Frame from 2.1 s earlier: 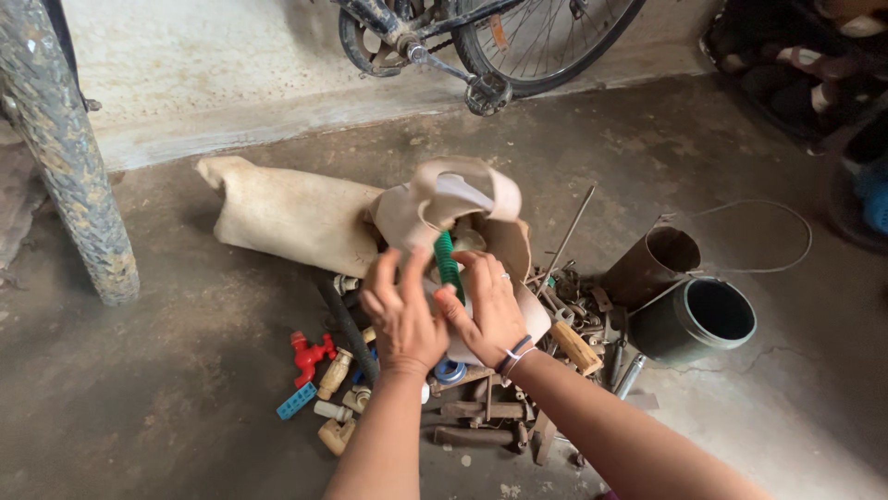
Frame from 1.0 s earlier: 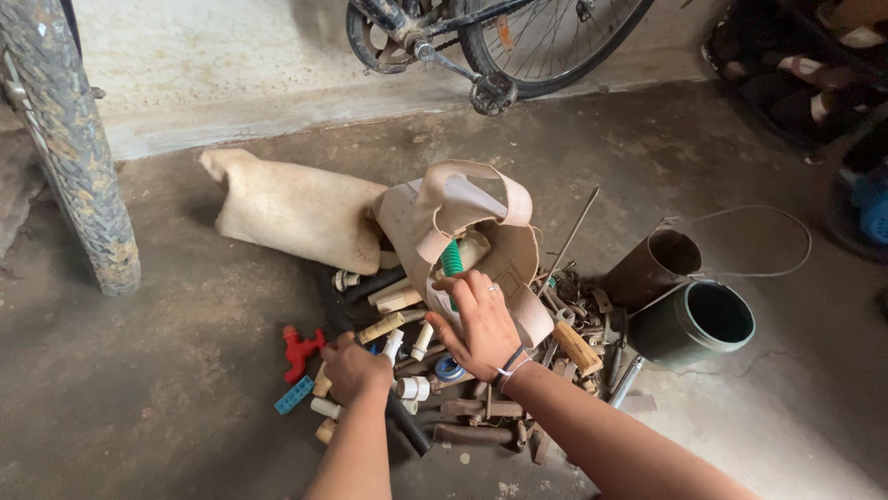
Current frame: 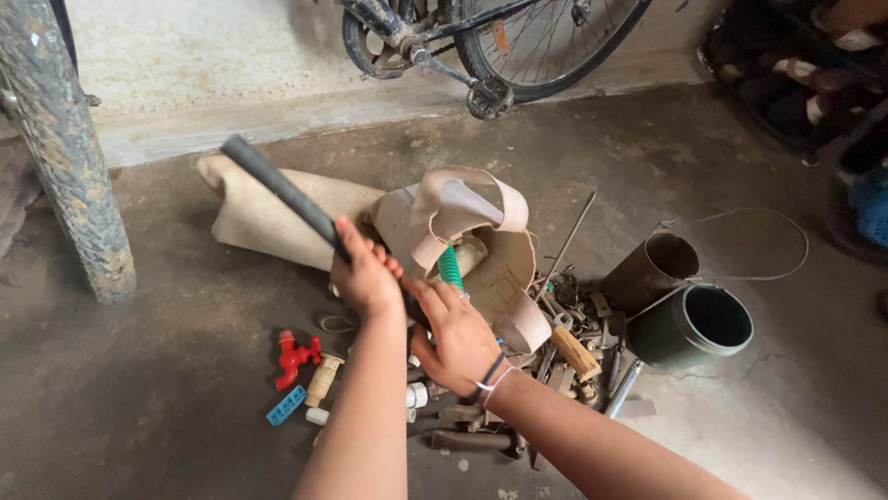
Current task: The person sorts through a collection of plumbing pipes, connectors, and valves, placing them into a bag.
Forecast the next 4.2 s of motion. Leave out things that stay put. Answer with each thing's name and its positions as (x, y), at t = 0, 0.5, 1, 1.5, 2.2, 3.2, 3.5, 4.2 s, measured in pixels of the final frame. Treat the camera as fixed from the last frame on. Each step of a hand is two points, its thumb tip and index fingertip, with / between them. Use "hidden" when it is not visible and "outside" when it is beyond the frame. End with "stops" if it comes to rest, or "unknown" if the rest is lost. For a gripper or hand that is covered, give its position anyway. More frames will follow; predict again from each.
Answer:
long black pipe: (327, 229) (400, 227) (433, 259) (474, 289) (619, 301) (502, 284) (493, 273) hidden
left hand: (339, 218)/(369, 247) (337, 160)/(362, 185) (373, 198)/(323, 200) (336, 184)/(369, 192) (472, 263)/(447, 221) (537, 304)/(497, 320) (527, 283)/(508, 281) (479, 262)/(485, 249)
right hand: (414, 334)/(408, 287) (453, 273)/(487, 302) (449, 293)/(444, 253) (477, 330)/(479, 321) (568, 308)/(568, 311) (508, 236)/(489, 240) (511, 235)/(482, 232) (484, 267)/(480, 243)

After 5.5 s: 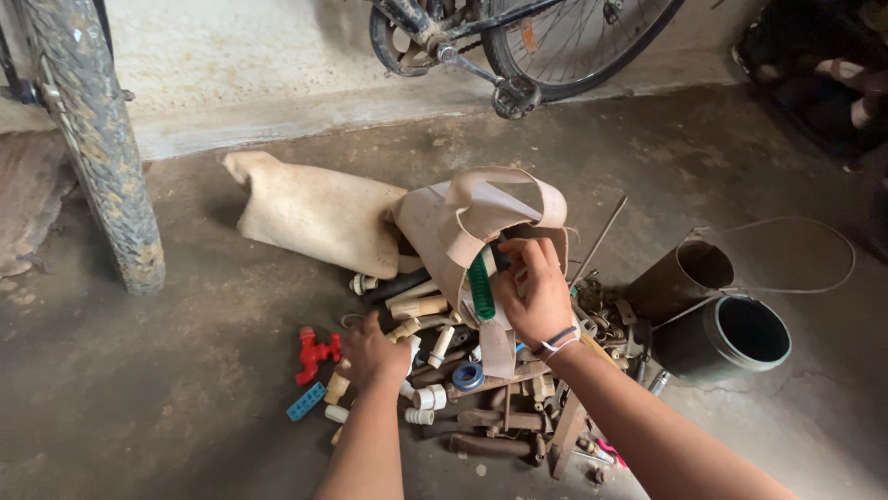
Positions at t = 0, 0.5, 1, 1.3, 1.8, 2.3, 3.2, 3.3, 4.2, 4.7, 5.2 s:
dark grey pipe: (395, 287) (395, 287) (395, 287) (405, 291) (411, 300) (441, 366) (481, 339) (461, 348) (473, 389) (558, 357) (586, 367)
pale pink tote bag: (475, 236) (474, 228) (472, 234) (475, 236) (474, 241) (484, 251) (493, 259) (493, 259) (493, 259) (493, 259) (482, 265)
left hand: (407, 342)/(372, 313) (403, 318)/(386, 276) (409, 325)/(385, 289) (407, 323)/(388, 306) (430, 315)/(400, 312) (437, 343)/(414, 378) (396, 171)/(400, 208) (336, 185)/(357, 204) (411, 242)/(411, 272) (505, 354)/(499, 356) (476, 363)/(468, 331)
right hand: (505, 278)/(505, 246) (499, 284)/(501, 247) (496, 292)/(495, 257) (493, 298)/(487, 273) (506, 305)/(493, 278) (519, 312)/(507, 280) (467, 321)/(500, 301) (480, 347)/(508, 316) (511, 430)/(523, 434) (575, 385)/(574, 373) (579, 380)/(578, 369)

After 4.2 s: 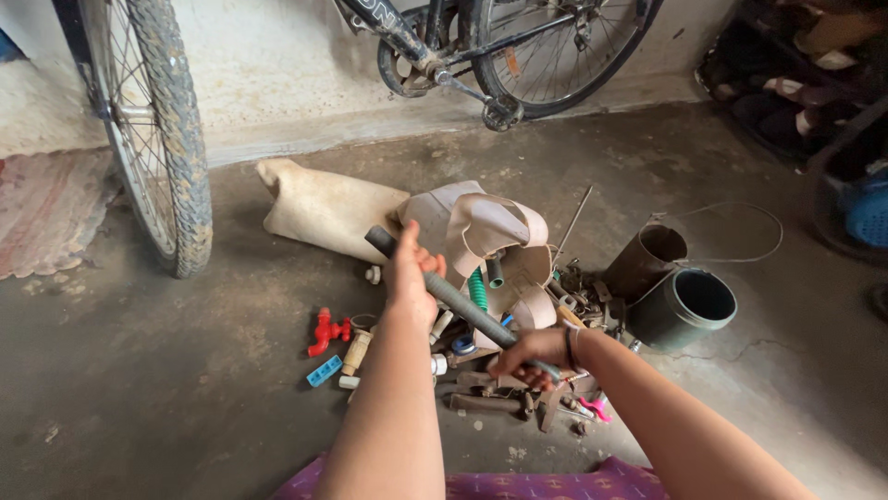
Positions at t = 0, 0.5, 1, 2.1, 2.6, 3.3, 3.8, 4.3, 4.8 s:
dark grey pipe: (465, 307) (536, 313) (558, 321) (491, 282) (478, 283) (479, 274) stops
tan elbow fitting: hidden (358, 397) (358, 397) (358, 397) (358, 397) (393, 366) (417, 345) (470, 338) (519, 295)
left hand: (414, 220)/(414, 247) (493, 316)/(488, 319) (469, 324)/(462, 299) (427, 307)/(427, 308) (408, 345)/(395, 341) (382, 396)/(371, 358) (415, 330)/(428, 331) (465, 312)/(479, 337) (406, 331)/(397, 335)
right hand: (499, 373)/(509, 378) (554, 347)/(553, 338) (557, 341)/(556, 334) (503, 299)/(492, 267) (490, 302)/(486, 275) (485, 304)/(472, 281) (477, 322)/(468, 307) (474, 362)/(466, 315) (527, 277)/(527, 293)

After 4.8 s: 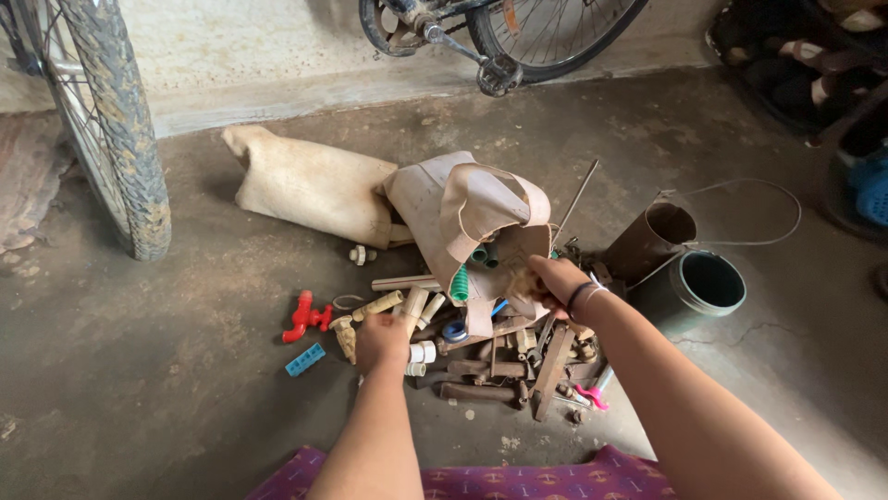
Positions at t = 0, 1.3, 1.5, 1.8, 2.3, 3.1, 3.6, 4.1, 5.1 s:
small white connector: hidden (445, 330) (472, 340) (467, 310) (506, 282) hidden hidden hidden hidden
blue tape roll: (454, 331) (454, 331) (454, 331) (454, 331) (454, 331) (468, 324) (478, 319) (511, 259) (500, 243)
left hand: (400, 317)/(391, 321) (433, 324)/(434, 327) (456, 327)/(458, 331) (449, 307)/(453, 309) (461, 306)/(447, 321) (468, 335)/(448, 326) (473, 314)/(462, 321) (392, 368)/(374, 379) (377, 457)/(377, 407)
right hand: (531, 261)/(530, 278) (469, 344)/(462, 323) (469, 334)/(470, 321) (491, 297)/(492, 296) (508, 284)/(512, 284) (501, 284)/(499, 287) (495, 326)/(476, 300) (525, 250)/(520, 247) (508, 265)/(510, 250)

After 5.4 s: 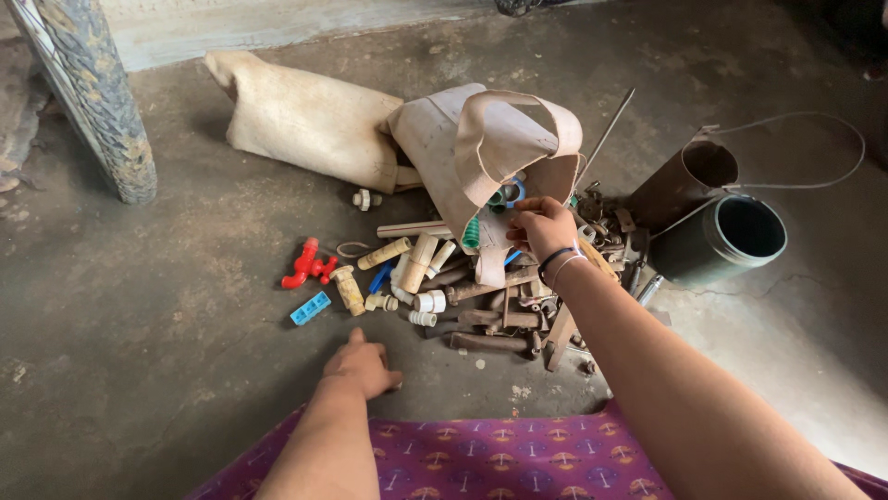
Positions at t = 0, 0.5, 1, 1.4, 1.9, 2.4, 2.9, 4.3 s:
short cream pipe: (393, 381) (400, 335) (492, 235) (524, 220) (520, 181) (495, 220) stops
thick beige pipe: (418, 262) (418, 262) (417, 261) (417, 261) (417, 260) (459, 278) (498, 266) (499, 281)
left hand: (400, 388)/(385, 366) (412, 314)/(400, 318) (497, 214)/(481, 260) (423, 197)/(444, 240) (429, 294)/(405, 254) (438, 257)/(443, 295) (503, 242)/(498, 267) (421, 397)/(420, 381)
right hand: (518, 216)/(516, 206) (513, 229)/(509, 222) (501, 247)/(490, 217) (533, 210)/(526, 233) (514, 194)/(511, 178) (492, 246)/(498, 260) (503, 304)/(510, 298) (512, 316)/(528, 308)

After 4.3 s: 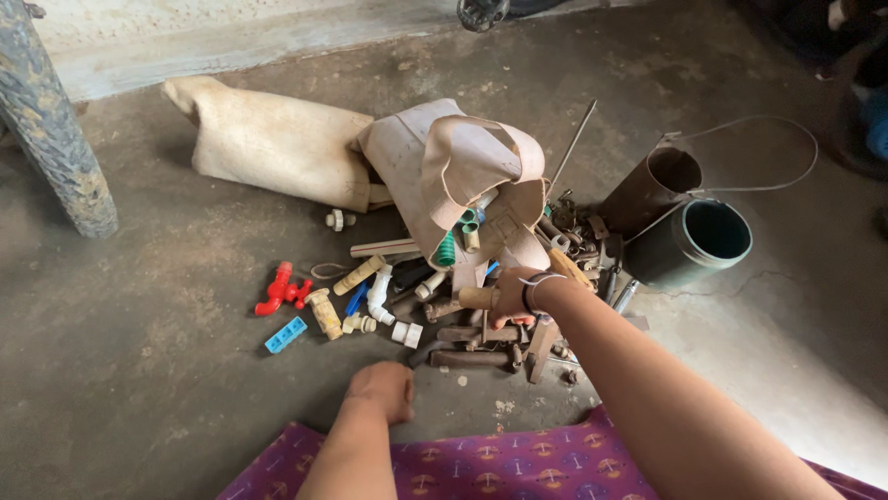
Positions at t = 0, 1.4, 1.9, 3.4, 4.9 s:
thick beige pipe: (479, 297) (528, 234) (532, 233) (512, 237) hidden
left hand: (407, 415)/(405, 399) (493, 186)/(488, 203) (497, 201)/(503, 203) (494, 190)/(488, 216) (421, 295)/(410, 282)
right hand: (495, 329)/(509, 321) (510, 245)/(522, 255) (520, 258)/(533, 263) (497, 263)/(503, 246) (478, 244)/(474, 230)

